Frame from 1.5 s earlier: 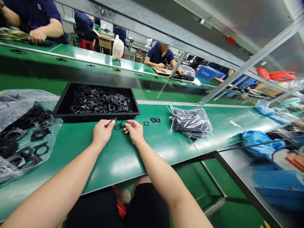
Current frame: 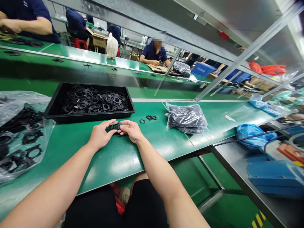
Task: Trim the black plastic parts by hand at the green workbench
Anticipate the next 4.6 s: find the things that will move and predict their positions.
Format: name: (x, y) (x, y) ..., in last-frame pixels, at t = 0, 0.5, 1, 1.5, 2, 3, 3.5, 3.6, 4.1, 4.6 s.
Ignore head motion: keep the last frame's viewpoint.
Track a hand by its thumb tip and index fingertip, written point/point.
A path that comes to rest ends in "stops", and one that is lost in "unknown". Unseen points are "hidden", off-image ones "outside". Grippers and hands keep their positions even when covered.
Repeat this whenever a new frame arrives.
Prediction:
left hand: (116, 129)/(116, 119) (118, 130)/(119, 120) (118, 130)/(118, 120) (116, 125)/(114, 125) (116, 125)/(115, 127) (116, 123)/(118, 123) (117, 125)/(119, 126) (118, 126)/(119, 126) (119, 129)/(120, 127) (118, 126)/(116, 123)

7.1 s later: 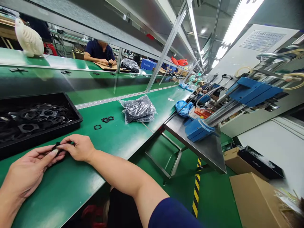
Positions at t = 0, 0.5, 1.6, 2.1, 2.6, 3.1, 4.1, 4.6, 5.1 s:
left hand: (58, 152)/(56, 146) (56, 149)/(55, 146) (50, 148)/(52, 147) (51, 148)/(53, 148) (51, 148)/(53, 148) (51, 148)/(54, 148) (55, 150)/(55, 144) (57, 151)/(56, 144) (58, 149)/(55, 145)

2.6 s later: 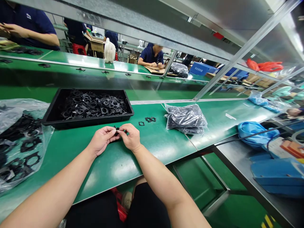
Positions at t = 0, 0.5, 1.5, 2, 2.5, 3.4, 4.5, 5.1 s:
black plastic ring part: (117, 131) (118, 131) (117, 130) (118, 131) (118, 131) (116, 130) (115, 130) (124, 113)
left hand: (116, 130)/(116, 131) (117, 131)/(117, 130) (118, 133)/(116, 128) (118, 133)/(116, 128) (118, 133)/(115, 129) (116, 132)/(113, 126) (116, 136)/(110, 131) (107, 124)/(102, 121)
right hand: (119, 130)/(120, 132) (120, 130)/(119, 132) (118, 130)/(117, 129) (118, 130)/(118, 131) (118, 129)/(119, 127) (117, 131)/(118, 129) (116, 134)/(120, 133) (124, 114)/(124, 113)

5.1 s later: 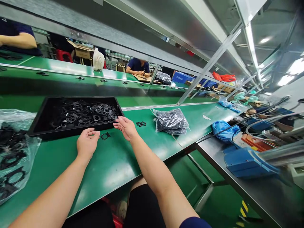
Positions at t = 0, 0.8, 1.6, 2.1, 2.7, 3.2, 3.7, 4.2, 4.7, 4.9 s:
black plastic ring bracket: (105, 136) (106, 139) (105, 143) (105, 145) (104, 139) stops
small square black plastic ring: (132, 129) (132, 129) (131, 128) (125, 129) (109, 137) stops
left hand: (100, 132)/(94, 129) (106, 141)/(107, 136) (108, 144)/(109, 138) (107, 149)/(112, 141) (109, 140)/(107, 132) (108, 140)/(106, 133) (110, 141)/(109, 133) stops
right hand: (117, 121)/(117, 120) (112, 134)/(113, 132) (130, 129)/(131, 127) (120, 130)/(123, 131) (111, 136)/(111, 133) (111, 137)/(110, 133) stops

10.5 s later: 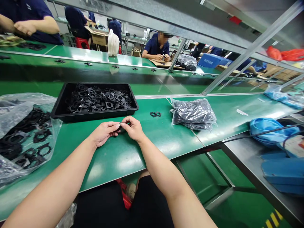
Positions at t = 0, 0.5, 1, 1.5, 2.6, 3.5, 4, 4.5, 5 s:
left hand: (120, 126)/(122, 125) (117, 123)/(120, 120) (117, 123)/(119, 120) (117, 123)/(119, 120) (120, 123)/(118, 119) (120, 124)/(119, 122) (122, 125)/(120, 123) (121, 123)/(120, 122) (121, 125)/(119, 125)
right hand: (120, 124)/(123, 125) (121, 123)/(123, 123) (121, 123)/(122, 124) (120, 123)/(122, 124) (120, 123)/(122, 121) (122, 122)/(122, 123) (123, 122)/(124, 123) (122, 122)/(122, 119) (121, 123)/(121, 125)

